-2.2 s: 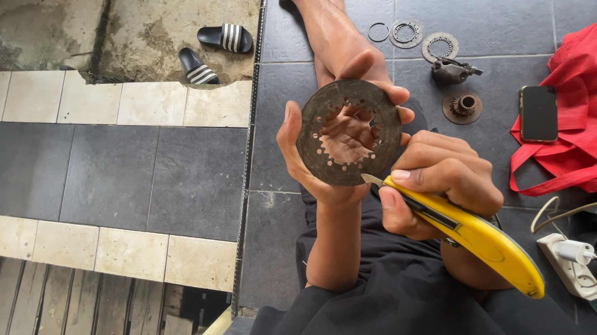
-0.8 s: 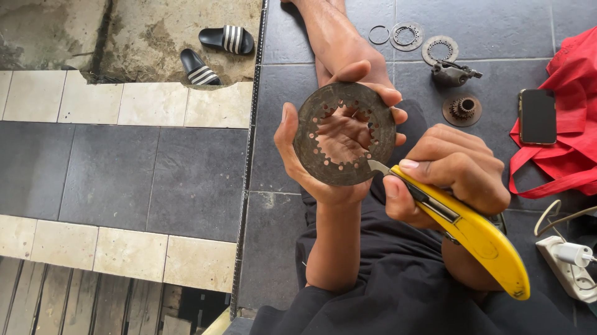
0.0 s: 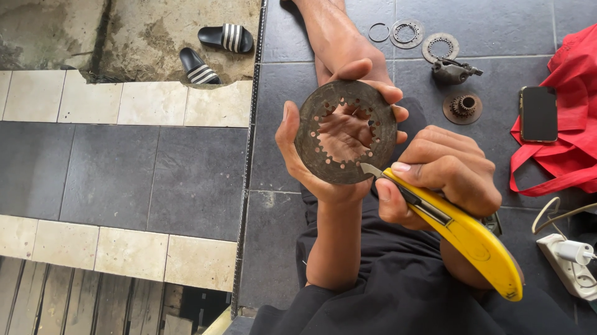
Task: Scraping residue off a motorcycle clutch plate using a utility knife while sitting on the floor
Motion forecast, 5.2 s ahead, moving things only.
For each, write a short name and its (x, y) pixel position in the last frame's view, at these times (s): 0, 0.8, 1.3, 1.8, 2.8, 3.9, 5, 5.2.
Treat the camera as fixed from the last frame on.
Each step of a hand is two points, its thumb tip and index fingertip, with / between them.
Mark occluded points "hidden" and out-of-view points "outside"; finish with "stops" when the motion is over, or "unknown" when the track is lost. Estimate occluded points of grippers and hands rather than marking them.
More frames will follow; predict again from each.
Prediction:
yellow utility knife: (455, 225) (467, 229) (471, 223) (464, 231) (472, 224) (467, 224) (475, 217) (478, 217)
left hand: (282, 110)/(358, 64) (290, 113)/(367, 69) (291, 112)/(367, 69) (290, 111)/(369, 68) (285, 115)/(364, 68) stops
right hand: (385, 176)/(409, 175) (393, 181)/(418, 180) (397, 176)/(422, 180) (392, 180)/(415, 182) (398, 176)/(423, 178) (396, 175)/(422, 178) (409, 161)/(439, 167) (409, 162)/(440, 168)

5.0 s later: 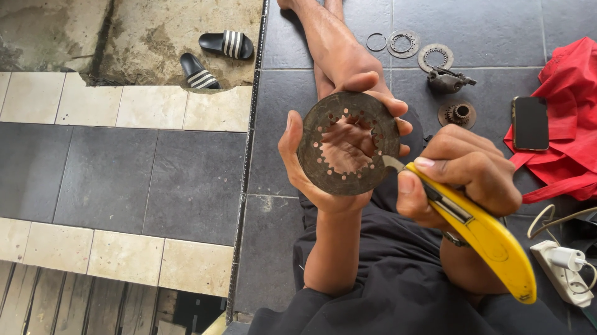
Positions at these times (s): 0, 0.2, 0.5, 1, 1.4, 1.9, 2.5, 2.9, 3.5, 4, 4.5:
right hand: (409, 167)/(439, 172) (410, 167)/(440, 174) (408, 170)/(438, 176) (401, 175)/(429, 180) (399, 178)/(425, 181) (404, 174)/(430, 180) (405, 173)/(433, 180) (399, 176)/(428, 181) (403, 176)/(430, 180) stops

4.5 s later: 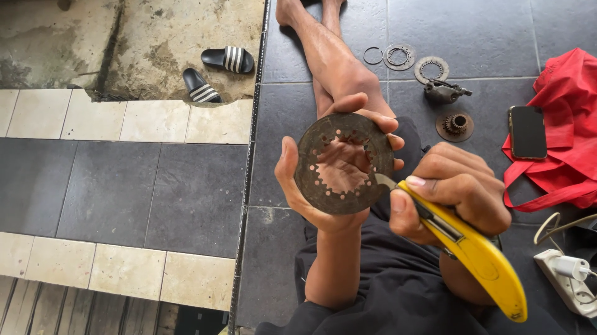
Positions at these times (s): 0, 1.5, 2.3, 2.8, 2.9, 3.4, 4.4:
dark round clutch plate: (343, 164) (340, 151) (339, 146) (340, 144) (337, 144) (339, 150) (341, 152)
yellow utility knife: (464, 240) (465, 235) (465, 233) (442, 247) (456, 250) (478, 227) (450, 238)
left hand: (284, 143)/(356, 97) (283, 132)/(351, 85) (282, 132)/(343, 82) (283, 132)/(339, 78) (280, 133)/(337, 79) (280, 134)/(343, 81) (281, 137)/(347, 85)
right hand: (400, 188)/(425, 192) (410, 205)/(449, 188) (410, 196)/(447, 183) (389, 210)/(426, 195) (396, 215)/(432, 196) (413, 188)/(442, 177) (380, 198)/(402, 194)

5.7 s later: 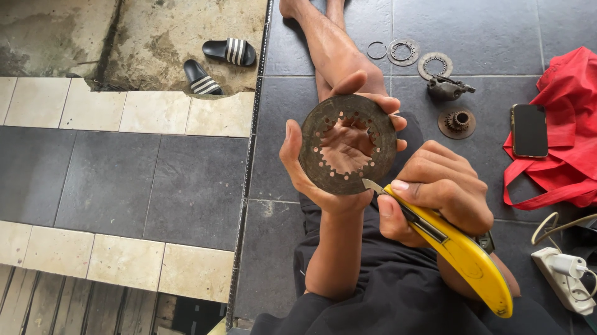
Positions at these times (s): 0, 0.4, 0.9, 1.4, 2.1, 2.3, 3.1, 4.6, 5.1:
dark round clutch plate: (347, 145) (343, 146) (346, 146) (345, 148) (345, 149) (344, 149) (345, 153) (347, 159) (350, 159)
yellow utility knife: (451, 241) (454, 241) (447, 248) (461, 239) (461, 239) (466, 235) (468, 234) (462, 236) (471, 233)
left hand: (284, 128)/(356, 76) (283, 130)/(354, 77) (283, 128)/(356, 76) (282, 128)/(357, 78) (282, 130)/(357, 80) (281, 131)/(357, 80) (284, 132)/(361, 82) (284, 140)/(360, 89) (287, 138)/(367, 87)
right hand: (390, 188)/(413, 190) (384, 192)/(405, 197) (385, 195)/(404, 198) (367, 196)/(383, 199) (376, 192)/(395, 194) (386, 188)/(406, 189) (402, 183)/(426, 186) (407, 180)/(434, 186) (413, 176)/(441, 181)

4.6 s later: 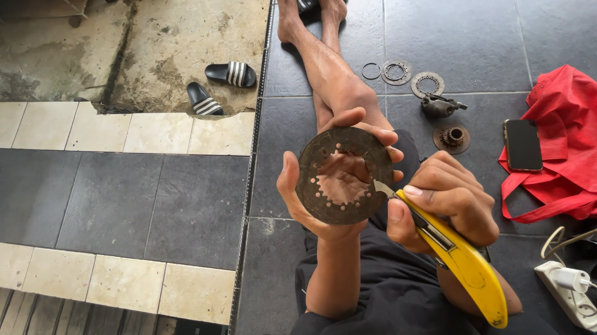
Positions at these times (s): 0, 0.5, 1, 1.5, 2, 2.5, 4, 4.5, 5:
yellow utility knife: (456, 248) (465, 246) (469, 247) (472, 245) (472, 248) (472, 248) (475, 249) (490, 240) (490, 226)
left hand: (283, 157)/(355, 109) (286, 156)/(361, 107) (287, 155)/(364, 115) (285, 153)/(363, 114) (285, 151)/(363, 117) (285, 151)/(364, 116) (292, 151)/(376, 122) (285, 153)/(377, 113) (280, 140)/(361, 96)
right hand: (402, 195)/(428, 200) (408, 190)/(434, 195) (407, 194)/(433, 198) (407, 193)/(432, 196) (407, 193)/(433, 199) (408, 195)/(434, 201) (407, 195)/(435, 197) (423, 200)/(459, 187) (411, 192)/(435, 181)

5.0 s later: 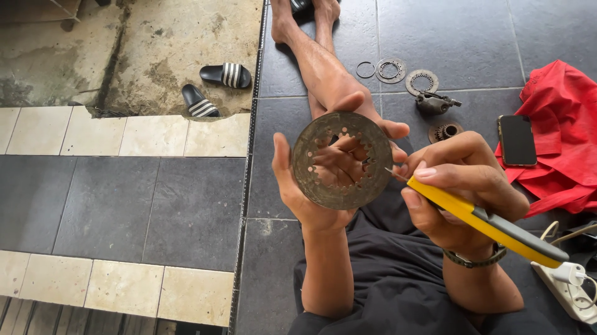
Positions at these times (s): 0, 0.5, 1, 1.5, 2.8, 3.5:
yellow utility knife: (481, 219) (489, 224) (483, 219) (479, 217) (475, 232) (426, 250)
left hand: (275, 139)/(354, 94) (277, 140)/(358, 109) (285, 136)/(351, 89) (285, 139)/(343, 85) (275, 143)/(344, 86) (287, 141)/(351, 92)
right hand: (405, 187)/(428, 175) (407, 191)/(426, 179) (399, 186)/(419, 175) (396, 181)/(418, 172) (396, 197)/(423, 183) (362, 209)/(389, 208)

